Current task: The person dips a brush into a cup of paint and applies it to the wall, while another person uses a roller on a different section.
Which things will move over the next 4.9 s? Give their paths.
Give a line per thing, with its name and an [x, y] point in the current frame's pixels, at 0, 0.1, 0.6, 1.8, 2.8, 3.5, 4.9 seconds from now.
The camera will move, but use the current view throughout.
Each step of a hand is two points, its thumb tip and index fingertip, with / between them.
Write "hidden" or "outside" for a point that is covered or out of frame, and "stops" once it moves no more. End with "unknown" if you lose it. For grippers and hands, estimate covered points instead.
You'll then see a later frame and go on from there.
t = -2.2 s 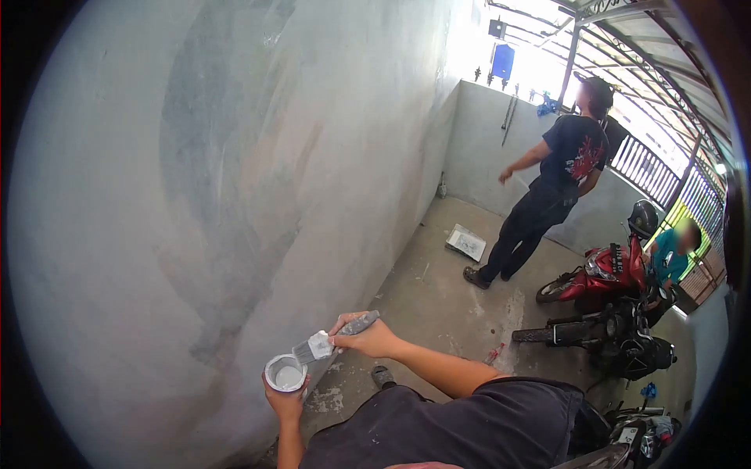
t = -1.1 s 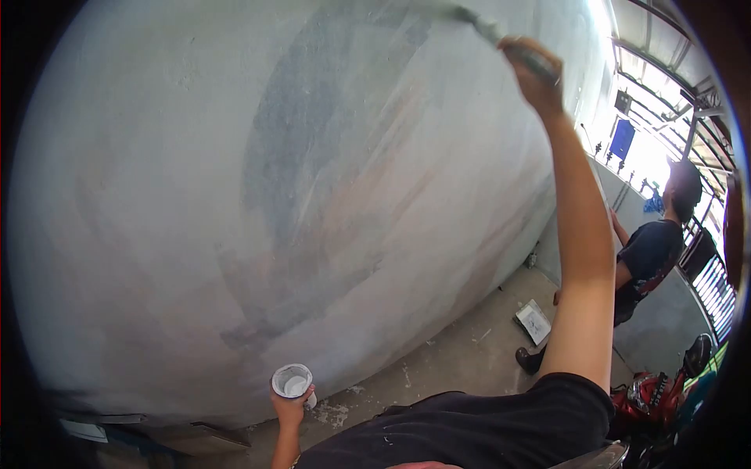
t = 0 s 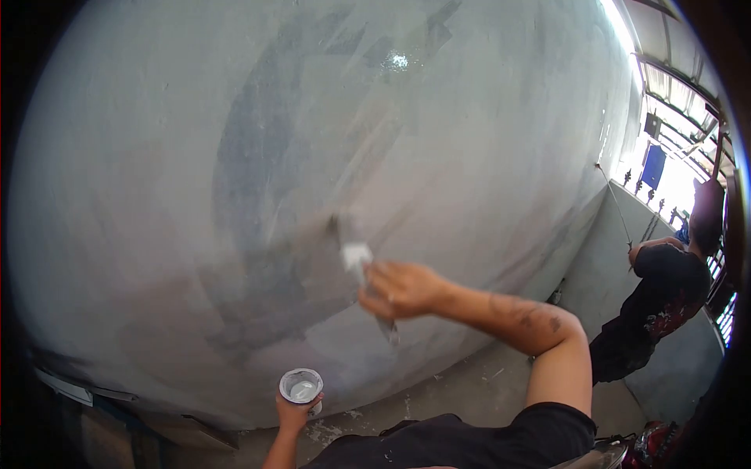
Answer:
paint brush with grey handle: [364, 272] [358, 300] [482, 29] [341, 201] [398, 160] [303, 167] [357, 245]
white plastic paint cup: [302, 387] [300, 389] [295, 388] [292, 375] [318, 381] [313, 362] [308, 387]
left hand: [322, 396]/[297, 380] [320, 397]/[297, 382] [310, 399]/[295, 383] [311, 382]/[291, 370] [340, 381]/[314, 377] [332, 358]/[305, 365] [330, 387]/[299, 382]
right hand: [378, 290]/[371, 284] [377, 311]/[365, 305] [476, 35]/[475, 33] [353, 210]/[344, 201] [392, 178]/[390, 169] [307, 192]/[303, 190] [366, 250]/[359, 245]

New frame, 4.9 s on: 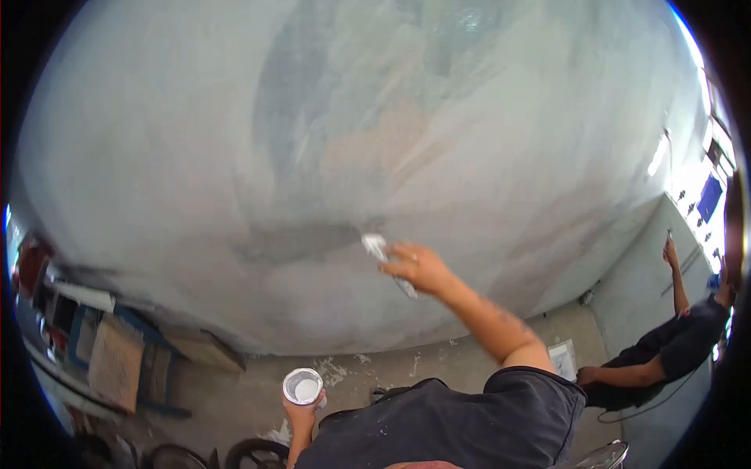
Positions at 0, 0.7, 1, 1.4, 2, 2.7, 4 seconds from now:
paint brush with grey handle: [385, 258] [567, 246] [387, 351] [370, 428] [305, 413] [293, 400] [360, 375]
white plastic paint cup: [303, 387] [302, 396] [289, 408] [286, 373] [285, 387] [265, 381] [328, 358]
left hand: [325, 393]/[296, 379] [319, 408]/[299, 382] [320, 424]/[310, 391] [292, 393]/[289, 365] [291, 407]/[290, 374] [275, 396]/[263, 365] [343, 374]/[330, 346]
right hand: [395, 265]/[387, 258] [545, 254]/[545, 254] [398, 371]/[387, 365] [363, 431]/[363, 426] [305, 412]/[307, 410] [295, 401]/[298, 398] [363, 381]/[362, 376]

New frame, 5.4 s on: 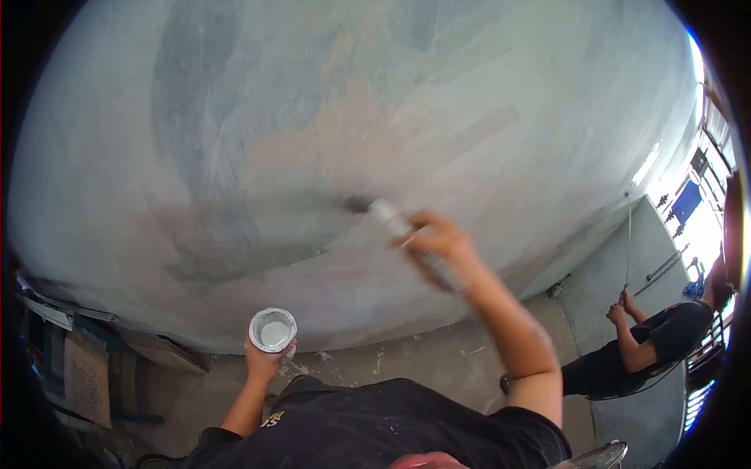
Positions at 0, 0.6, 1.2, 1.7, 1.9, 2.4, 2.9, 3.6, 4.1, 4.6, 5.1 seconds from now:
paint brush with grey handle: [402, 234] [386, 224] [489, 65] [332, 185] [314, 210] [553, 46] [356, 183] [415, 191] [421, 175] [407, 203] [383, 198]
right hand: [412, 254]/[398, 245] [385, 258]/[380, 248] [491, 76]/[482, 68] [338, 212]/[329, 202] [330, 219]/[315, 209] [536, 58]/[528, 42] [365, 198]/[350, 187] [429, 203]/[416, 193] [432, 193]/[423, 173] [430, 194]/[419, 179] [401, 195]/[384, 188]

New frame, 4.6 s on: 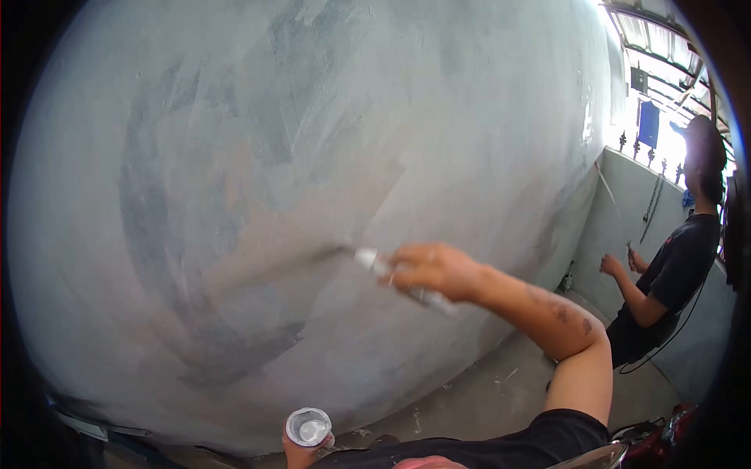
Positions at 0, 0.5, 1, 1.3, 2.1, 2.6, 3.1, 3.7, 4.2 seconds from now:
paint brush with grey handle: [391, 274] [366, 278] [331, 262] [398, 98] [332, 246] [328, 239] [338, 233] [424, 36] [433, 28]
right hand: [410, 257]/[394, 247] [382, 269]/[364, 269] [353, 248]/[330, 245] [392, 116]/[378, 111] [356, 236]/[331, 235] [355, 223]/[329, 220] [356, 227]/[333, 221] [422, 42]/[413, 36] [435, 34]/[425, 27]

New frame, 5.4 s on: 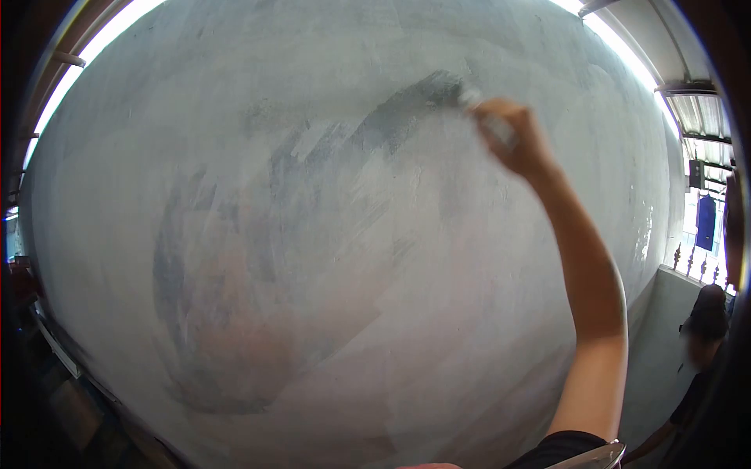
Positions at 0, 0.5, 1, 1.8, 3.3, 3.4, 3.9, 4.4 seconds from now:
paint brush with grey handle: [483, 111] [425, 156] outside outside [447, 321] [454, 326] [259, 459] [397, 353]
right hand: [479, 135]/[464, 121] [431, 187]/[412, 169] outside outside [441, 334]/[436, 330] [447, 333]/[441, 329] outside/[256, 461] [395, 359]/[387, 351]

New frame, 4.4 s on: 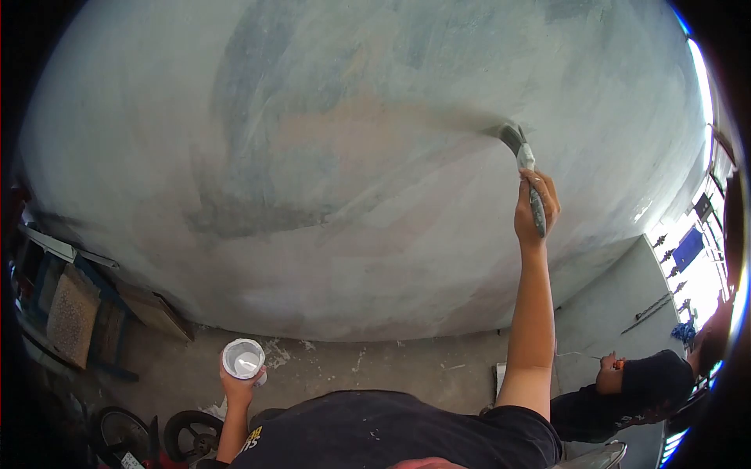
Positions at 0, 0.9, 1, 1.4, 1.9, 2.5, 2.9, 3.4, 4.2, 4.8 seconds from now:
paint brush with grey handle: [528, 174] [385, 241] [460, 213] [495, 204] [319, 278] [511, 195] [340, 292] [602, 178] [538, 213] [426, 254]
white plastic paint cup: [244, 360] [241, 334] [240, 334] [245, 336] [246, 328] [249, 334] [249, 327] [242, 332] [236, 331] [248, 329]
left hand: [266, 370]/[237, 348] [263, 346]/[234, 317] [263, 348]/[236, 320] [267, 343]/[236, 321] [267, 344]/[239, 314] [269, 343]/[239, 320] [267, 341]/[237, 314] [260, 340]/[231, 320] [253, 341]/[229, 318] [264, 342]/[243, 319]
right hand: [522, 179]/[521, 170] [389, 254]/[381, 244] [456, 223]/[451, 217] [480, 223]/[480, 213] [326, 295]/[321, 283] [503, 213]/[504, 205] [345, 305]/[340, 297] [593, 181]/[591, 178] [535, 221]/[534, 220] [436, 267]/[428, 257]

